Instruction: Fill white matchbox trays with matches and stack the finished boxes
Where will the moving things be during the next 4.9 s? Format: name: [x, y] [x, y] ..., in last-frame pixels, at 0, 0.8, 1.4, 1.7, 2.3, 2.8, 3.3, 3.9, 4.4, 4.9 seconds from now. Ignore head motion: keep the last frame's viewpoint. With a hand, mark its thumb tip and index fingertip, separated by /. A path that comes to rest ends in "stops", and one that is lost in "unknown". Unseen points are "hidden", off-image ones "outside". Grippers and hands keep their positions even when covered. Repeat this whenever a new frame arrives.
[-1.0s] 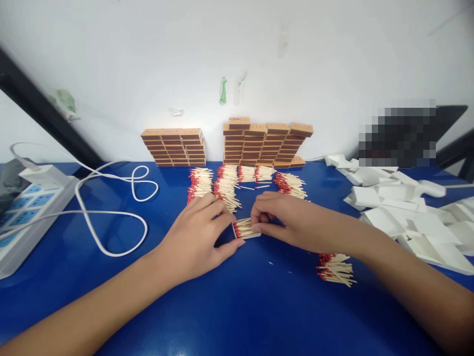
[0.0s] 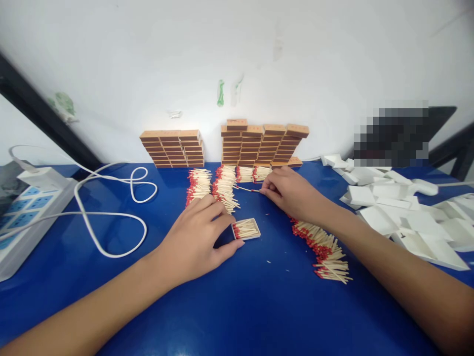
red-tipped matchstick: [244, 189] [246, 193] [247, 198] [242, 201] stops
red-tipped matchstick: [256, 190] hidden hidden hidden [259, 199] [245, 222] hidden hidden hidden hidden
right hand: [261, 189]/[265, 194] [255, 193]/[262, 198] [257, 196]/[260, 197] [246, 198]/[249, 204] [262, 198]/[269, 203] [250, 222]/[256, 227] [249, 223]/[251, 227] [250, 225]/[253, 228] [248, 228]/[253, 231] [250, 225]/[248, 228]

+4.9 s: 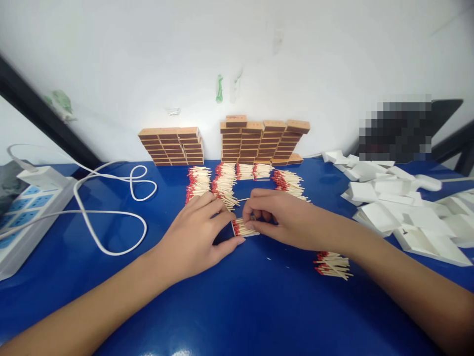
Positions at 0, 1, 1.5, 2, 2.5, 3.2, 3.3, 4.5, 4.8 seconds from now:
red-tipped matchstick: [244, 199] [244, 199] [244, 199] [244, 199] [243, 199] [246, 218] [246, 219] hidden hidden
right hand: [250, 222]/[248, 225] [246, 217]/[247, 217] [269, 179]/[278, 186] [265, 184]/[268, 189] [246, 198]/[250, 199] [250, 217]/[255, 221] [250, 220]/[255, 224] [246, 217]/[244, 221] [244, 219]/[243, 223]

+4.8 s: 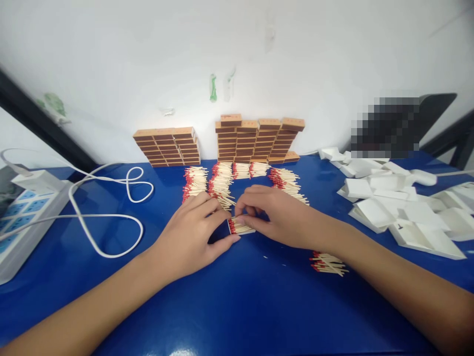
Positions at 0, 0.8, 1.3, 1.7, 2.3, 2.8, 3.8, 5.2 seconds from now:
right hand: [240, 219]/[239, 223] [242, 223]/[245, 227] [239, 218]/[247, 224] [241, 218]/[246, 222] [242, 220]/[248, 223] [244, 219]/[249, 221] [240, 219]/[243, 219] [242, 228]/[245, 219]

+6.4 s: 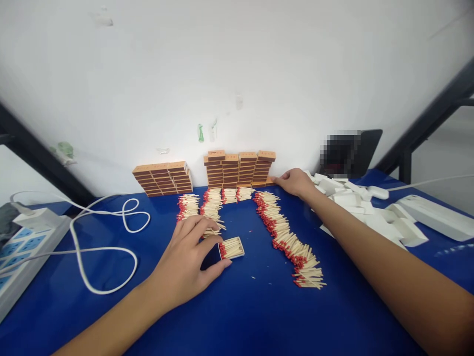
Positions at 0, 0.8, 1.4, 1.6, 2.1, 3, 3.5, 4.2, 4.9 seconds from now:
white matchbox tray with matches: [231, 248] [213, 217] [213, 217] [213, 217] [214, 216] hidden hidden hidden hidden
orange matchbox sleeve: [270, 180] [233, 208] [230, 206] [229, 206] [230, 205] [218, 228] [203, 206] [189, 189] hidden
left hand: [228, 254]/[224, 244] [214, 226]/[203, 219] [214, 226]/[203, 219] [215, 227]/[204, 219] [215, 228]/[207, 216] [228, 246]/[215, 219] [200, 217]/[195, 203] [192, 189]/[186, 192] [194, 188]/[184, 184]
right hand: [273, 180]/[280, 185] [232, 206]/[244, 215] [232, 201]/[243, 211] [230, 203]/[242, 212] [233, 200]/[230, 194] [222, 221]/[209, 213] [235, 204]/[229, 195] [245, 191]/[244, 194] [245, 191]/[247, 196]

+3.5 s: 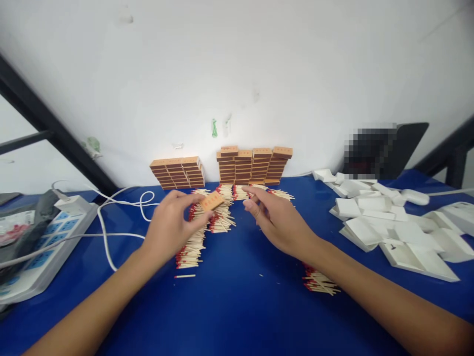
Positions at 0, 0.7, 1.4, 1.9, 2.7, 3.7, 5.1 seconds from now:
orange matchbox sleeve: [213, 201] [198, 183] hidden hidden hidden hidden hidden
left hand: [209, 211]/[204, 198] [202, 184]/[196, 186] [205, 182]/[195, 178] [209, 181]/[202, 173] [216, 177]/[209, 176] [207, 180]/[211, 179] [212, 176]/[214, 179]
right hand: [244, 201]/[238, 191] [255, 187]/[255, 190] [255, 188]/[257, 193] [256, 187]/[258, 194] [256, 187]/[259, 194] [260, 188]/[260, 196] [261, 190]/[262, 200]

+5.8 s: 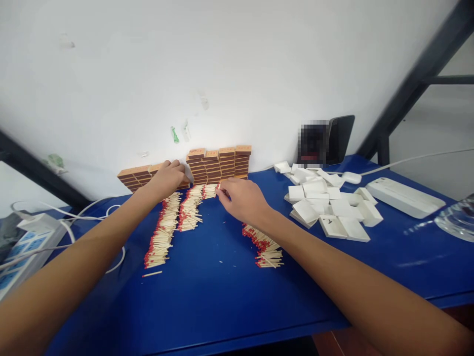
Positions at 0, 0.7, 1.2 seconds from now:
left hand: [182, 181]/[187, 185] [165, 176]/[175, 164] [166, 175]/[166, 161]

